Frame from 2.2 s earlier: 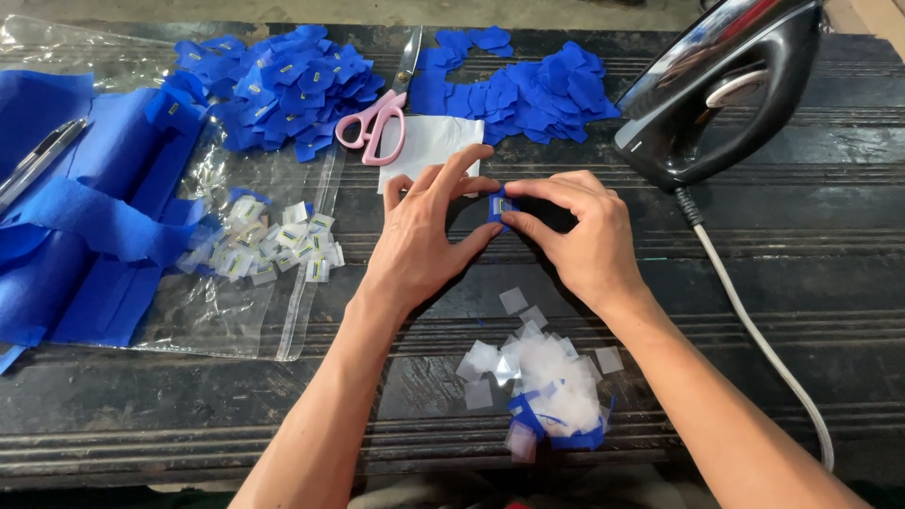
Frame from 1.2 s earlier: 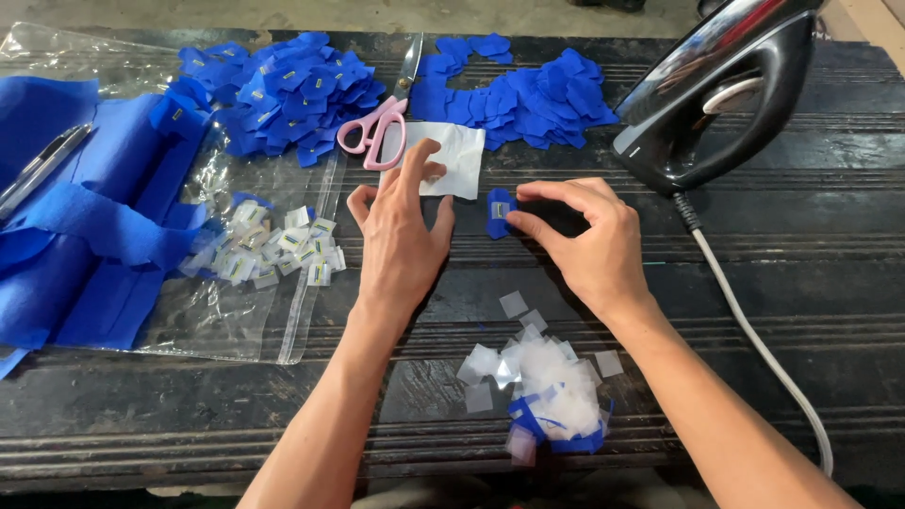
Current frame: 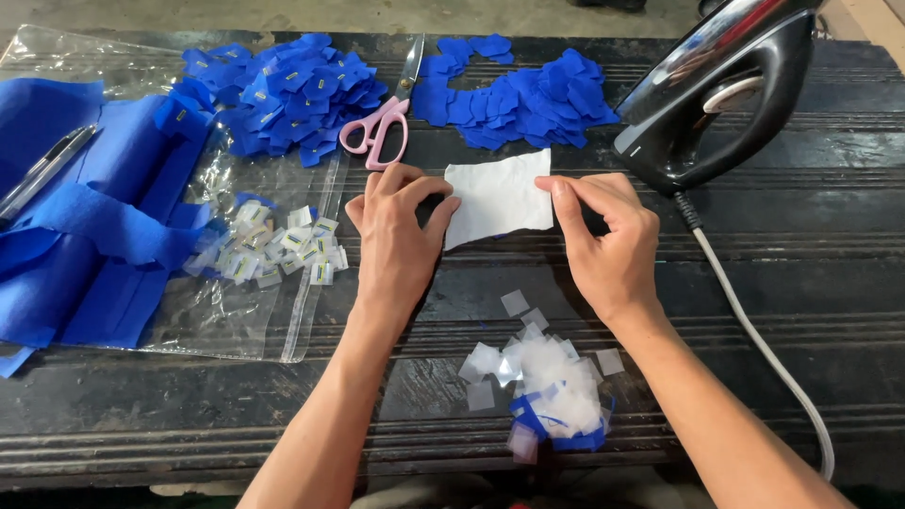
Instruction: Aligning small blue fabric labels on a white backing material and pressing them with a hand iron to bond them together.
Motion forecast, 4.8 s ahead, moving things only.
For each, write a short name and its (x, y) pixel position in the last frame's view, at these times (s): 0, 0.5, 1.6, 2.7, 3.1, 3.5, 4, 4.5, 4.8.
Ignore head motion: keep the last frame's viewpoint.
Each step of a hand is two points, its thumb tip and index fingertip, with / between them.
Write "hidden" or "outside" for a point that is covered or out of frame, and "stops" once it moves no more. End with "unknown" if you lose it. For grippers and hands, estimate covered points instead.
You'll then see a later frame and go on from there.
black and chrome clothes iron: (717, 96) (717, 96) (717, 96) (708, 82) (642, 113) (654, 200) (631, 221) (627, 216) (623, 215)
left hand: (457, 205)/(449, 195) (457, 206)/(447, 196) (504, 237)/(488, 194) (514, 236)/(487, 191) (515, 240)/(487, 191) stops
right hand: (557, 181)/(539, 180) (532, 216)/(535, 197) (544, 201)/(553, 181) (747, 77)/(756, 96) (660, 79)/(680, 89) (616, 155)/(676, 168) (591, 202)/(647, 184) (590, 203)/(643, 176) (589, 205)/(636, 173)

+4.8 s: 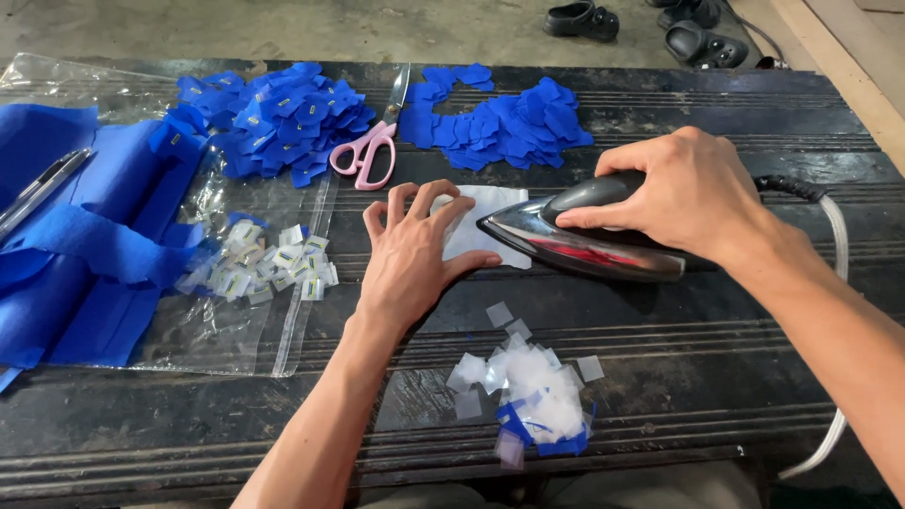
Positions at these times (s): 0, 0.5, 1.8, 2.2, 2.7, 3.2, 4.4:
black and chrome clothes iron: (597, 229) (600, 226) (602, 241) (661, 137) (673, 106) (665, 117) (664, 125)
white pressing sheet: (479, 225) (480, 225) (479, 223) (481, 225) (484, 226) (483, 226) (471, 202)
left hand: (498, 258)/(471, 206) (499, 258)/(471, 206) (498, 258)/(470, 205) (498, 259)/(471, 207) (499, 256)/(471, 207) (505, 261)/(470, 206) (473, 227)/(471, 224)
right hand: (566, 220)/(607, 190) (570, 220)/(607, 192) (574, 229)/(612, 199) (664, 90)/(696, 118) (719, 83)/(719, 114) (717, 100)/(709, 131) (529, 218)/(527, 214)

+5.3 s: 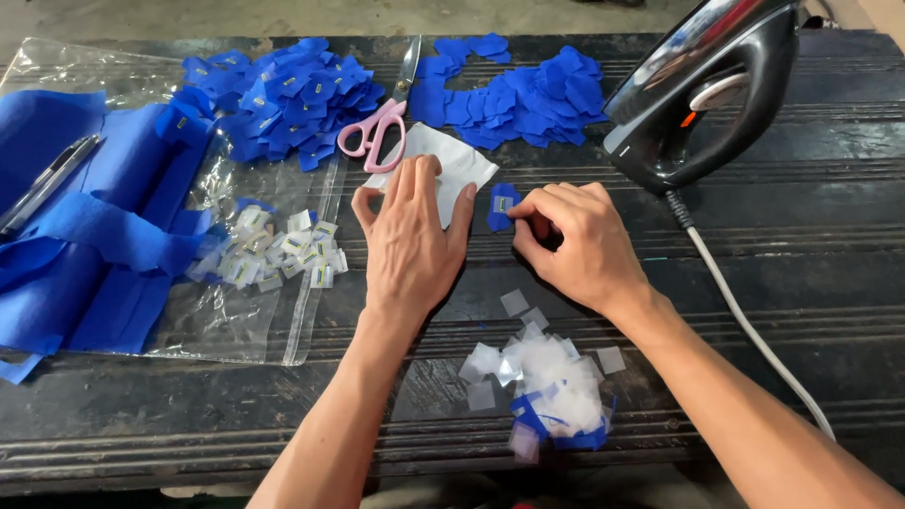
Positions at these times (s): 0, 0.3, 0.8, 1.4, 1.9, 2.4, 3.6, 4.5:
clear label transfer film: (503, 205) (505, 210) (503, 214) (502, 213) (503, 215) (526, 232) (520, 301) (520, 301)
left hand: (470, 188)/(441, 182) (466, 191)/(440, 184) (490, 212)/(475, 170) (493, 235)/(494, 202) (494, 237)/(495, 203) (493, 236)/(494, 207) (493, 230)/(487, 170) (487, 225)/(483, 156)
right hand: (514, 222)/(519, 225) (506, 229)/(519, 228) (514, 211)/(517, 207) (505, 218)/(513, 204) (510, 215)/(513, 206) (535, 223)/(536, 225) (497, 213)/(504, 152) (501, 204)/(513, 161)

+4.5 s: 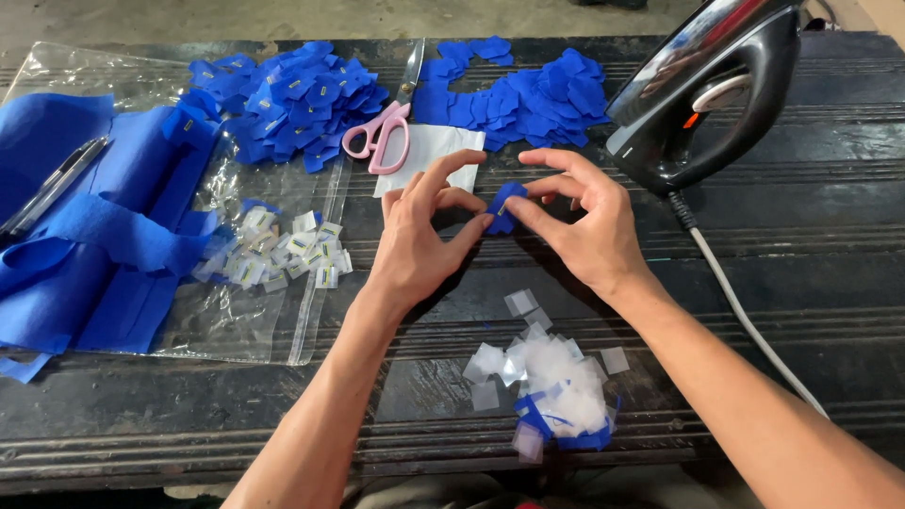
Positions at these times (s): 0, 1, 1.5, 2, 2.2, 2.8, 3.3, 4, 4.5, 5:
small blue fabric piece: (505, 208) (498, 216) (495, 206) (493, 203) (484, 193) hidden hidden hidden hidden hidden
left hand: (490, 225)/(486, 157) (492, 220)/(480, 162) (490, 226)/(477, 163) (476, 203)/(474, 193) (458, 190)/(459, 180) (300, 97)/(303, 92) (339, 87)/(334, 99) (481, 187)/(471, 187) stops
right hand: (504, 205)/(516, 163) (506, 211)/(505, 176) (507, 209)/(510, 180) (505, 207)/(514, 196) (507, 200)/(513, 197) (514, 204)/(513, 208) (514, 205)/(513, 208) (500, 199)/(507, 148) (510, 178)/(531, 142) (510, 179)/(520, 145)

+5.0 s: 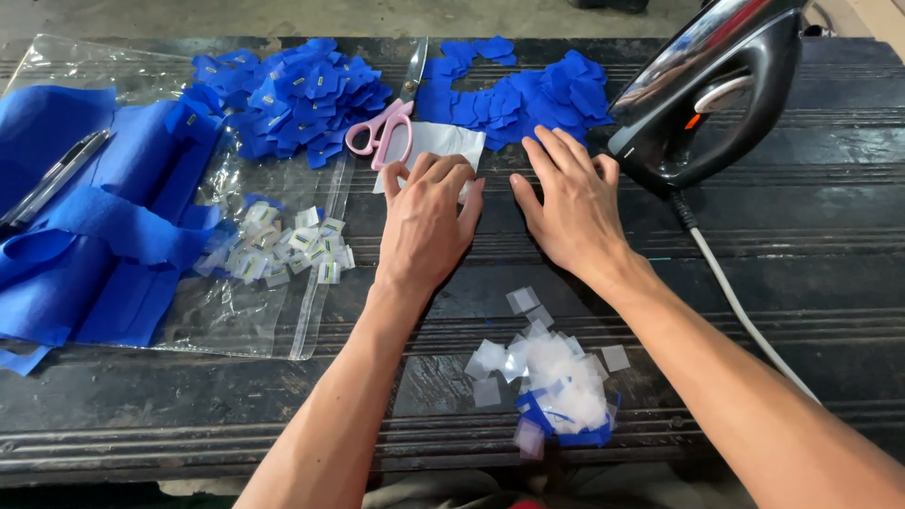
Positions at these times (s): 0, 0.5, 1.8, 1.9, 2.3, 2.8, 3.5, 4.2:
left hand: (478, 183)/(474, 182) (480, 183)/(474, 183) (467, 181)/(468, 181) (461, 178)/(462, 178) (459, 181)/(458, 182) (385, 199)/(384, 185) (309, 217)/(302, 219) (420, 178)/(426, 175)
right hand: (513, 178)/(524, 145) (520, 172)/(525, 146) (517, 218)/(516, 215) (520, 213)/(518, 211) (515, 220)/(511, 221) (520, 215)/(513, 207) (519, 216)/(513, 214) (518, 211)/(511, 193)

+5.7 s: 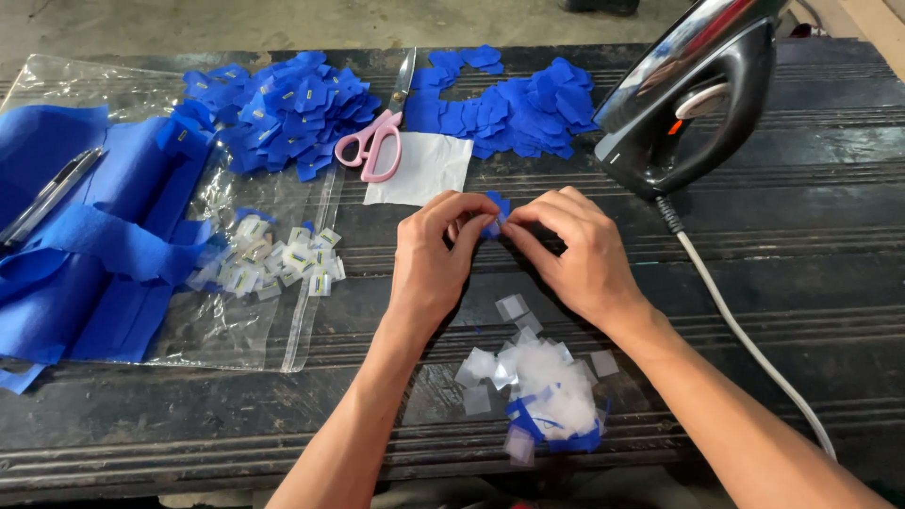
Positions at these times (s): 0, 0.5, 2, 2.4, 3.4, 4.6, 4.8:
clear label transfer film: (499, 222) (504, 210) (472, 206) (488, 208) stops
left hand: (490, 214)/(497, 209) (491, 219)/(501, 205) (467, 204)/(460, 182) (482, 212)/(482, 200) (478, 217)/(477, 188) (482, 235)/(482, 201) (482, 236)/(482, 201)
right hand: (504, 224)/(510, 222) (507, 215)/(510, 206) (498, 348)/(496, 244) (483, 234)/(491, 211) (498, 213)/(495, 201) (496, 218)/(497, 193) (494, 218)/(494, 192)

